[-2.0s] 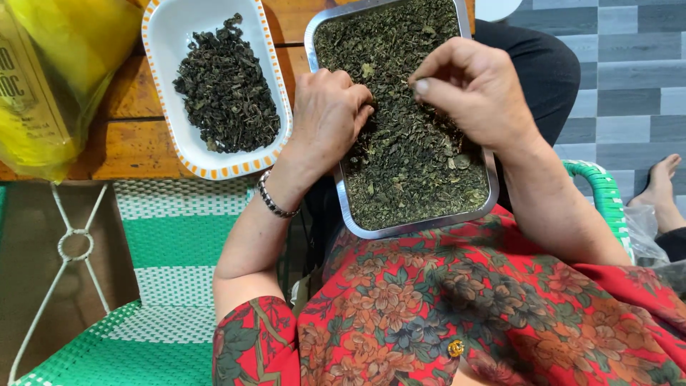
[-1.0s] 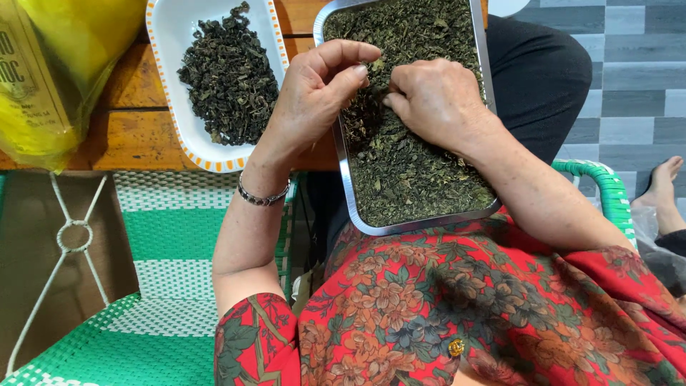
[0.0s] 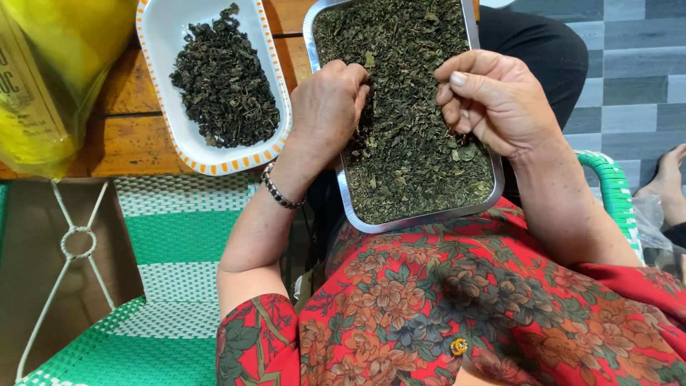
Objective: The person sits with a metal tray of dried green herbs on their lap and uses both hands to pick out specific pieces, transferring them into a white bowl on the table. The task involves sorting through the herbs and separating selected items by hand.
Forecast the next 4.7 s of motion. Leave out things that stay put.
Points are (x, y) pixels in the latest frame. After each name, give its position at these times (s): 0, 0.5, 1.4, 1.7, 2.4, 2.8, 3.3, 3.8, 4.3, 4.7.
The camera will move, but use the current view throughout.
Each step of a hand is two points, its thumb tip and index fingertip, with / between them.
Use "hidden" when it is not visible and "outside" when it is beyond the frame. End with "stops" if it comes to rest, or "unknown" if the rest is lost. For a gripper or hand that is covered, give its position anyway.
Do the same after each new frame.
dark dried herb piece: hidden hidden hidden hidden hidden hidden hidden hidden (394, 77) (376, 75)
left hand: (368, 87)/(359, 86) (370, 88)/(364, 84) (376, 95)/(372, 88) (389, 98)/(386, 90) (408, 103)/(403, 100) (397, 94)/(393, 97) (399, 94)/(403, 93) (398, 93)/(402, 93) (386, 75)/(395, 78) (376, 63)/(380, 67)
right hand: (449, 81)/(440, 75) (463, 66)/(446, 76) (423, 88)/(416, 83) (434, 82)/(427, 78) (449, 81)/(442, 78) (428, 92)/(422, 89) (410, 96)/(424, 95) (415, 105)/(424, 101) (417, 92)/(420, 89) (444, 80)/(440, 81)

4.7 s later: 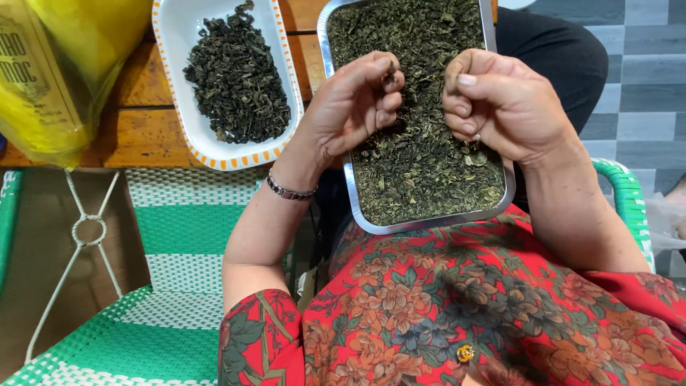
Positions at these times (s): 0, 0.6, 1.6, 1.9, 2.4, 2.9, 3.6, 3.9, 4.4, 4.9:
small bunch of dark dried herb pieces: hidden hidden hidden (472, 91) (462, 89) (470, 89) (481, 88) (486, 88) (490, 97) hidden
left hand: (390, 65)/(393, 69) (361, 62)/(357, 45) (387, 74)/(398, 63) (400, 79)/(402, 66) (401, 85)/(404, 82) (377, 111)/(384, 99) (383, 103)/(383, 97) (391, 94)/(384, 95) (422, 68)/(413, 68) (406, 53)/(393, 63)
right hand: (458, 85)/(454, 86) (451, 80)/(444, 79) (438, 83)/(440, 80) (472, 76)/(456, 75) (467, 47)/(431, 70) (439, 78)/(431, 72) (452, 72)/(446, 73) (492, 67)/(470, 75) (492, 65)/(481, 84) (465, 49)/(474, 77)

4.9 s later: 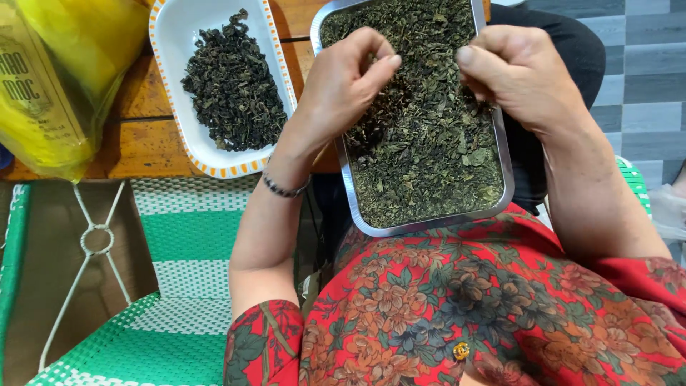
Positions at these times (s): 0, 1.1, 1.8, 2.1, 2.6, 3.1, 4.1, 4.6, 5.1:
small bunch of dark dried herb pieces: hidden (465, 93) (472, 101) (475, 104) (481, 110) (465, 112) (443, 136) (452, 125) hidden
left hand: (399, 58)/(387, 69) (375, 86)/(385, 80) (370, 79)/(383, 73) (371, 76)/(385, 70) (387, 88)/(395, 84) (378, 94)/(381, 93) (431, 129)/(422, 127) (409, 114)/(409, 113) (372, 109)/(371, 104)
right hand: (459, 53)/(469, 80) (464, 70)/(456, 70) (427, 72)/(427, 70) (430, 73)/(428, 75) (455, 75)/(454, 96) (457, 76)/(437, 95) (458, 72)/(406, 103) (473, 63)/(432, 101) (493, 64)/(491, 111)

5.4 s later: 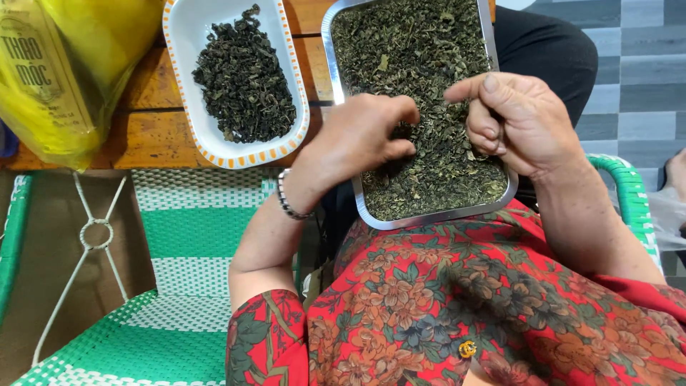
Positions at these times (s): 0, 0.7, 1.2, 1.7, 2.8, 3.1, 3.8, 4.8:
left hand: (410, 149)/(409, 121) (392, 98)/(384, 90) (395, 106)/(388, 96) (391, 101)/(385, 91) (339, 66)/(336, 66) (212, 27)/(218, 22) (335, 74)/(292, 14) (383, 149)/(375, 75)
right hand: (483, 79)/(451, 96) (489, 117)/(491, 101) (446, 114)/(434, 104) (505, 98)/(481, 84) (405, 76)/(394, 92) (252, 12)/(251, 35) (421, 56)/(428, 10) (461, 76)/(435, 48)

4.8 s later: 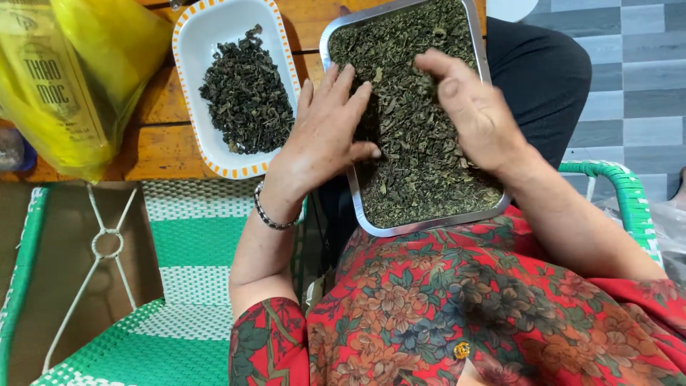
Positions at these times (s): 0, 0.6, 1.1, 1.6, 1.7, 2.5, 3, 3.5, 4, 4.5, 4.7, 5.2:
dark dried herb piece: hidden hidden hidden (389, 111) (389, 113) (379, 95) hidden hidden hidden hidden hidden hidden
left hand: (376, 159)/(367, 90) (385, 143)/(394, 105) (389, 127)/(404, 109) (388, 117)/(400, 88) (388, 119)/(400, 87) (378, 99)/(394, 72) (363, 80)/(375, 71) (385, 159)/(381, 160) (378, 121)/(384, 113) (371, 120)/(375, 112) (367, 115)/(368, 108) (372, 118)/(372, 111)
right hand: (443, 90)/(420, 64) (407, 145)/(407, 119) (428, 127)/(422, 117) (433, 118)/(425, 103) (434, 116)/(427, 103) (459, 90)/(440, 83) (451, 103)/(452, 96) (417, 152)/(417, 147) (429, 67)/(422, 63) (412, 52)/(415, 45) (418, 54)/(426, 53) (452, 63)/(451, 70)

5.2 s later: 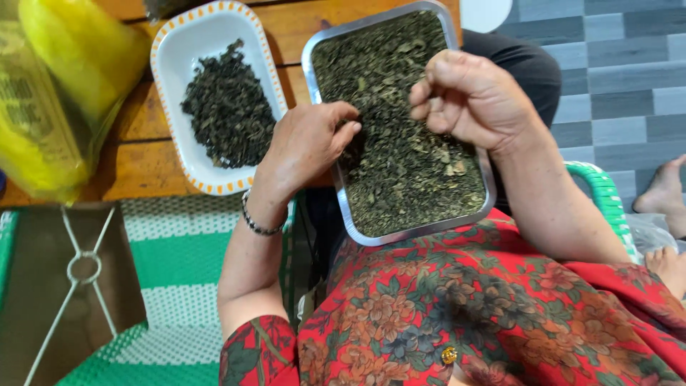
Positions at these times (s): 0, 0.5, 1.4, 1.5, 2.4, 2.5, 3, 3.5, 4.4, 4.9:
left hand: (357, 126)/(357, 120) (379, 135)/(384, 108) (388, 152)/(387, 136) (386, 153)/(383, 141) (387, 150)/(387, 142) (388, 150)/(388, 142) (387, 147)/(386, 139) (369, 133)/(362, 129) (377, 128)/(378, 108) (388, 162)/(384, 156)
right hand: (432, 72)/(432, 78) (441, 111)/(436, 103) (422, 144)/(426, 137) (423, 146)/(425, 139) (415, 133)/(421, 135) (418, 122)/(425, 137) (450, 84)/(439, 116) (434, 116)/(442, 127) (406, 126)/(410, 108) (419, 166)/(423, 158)

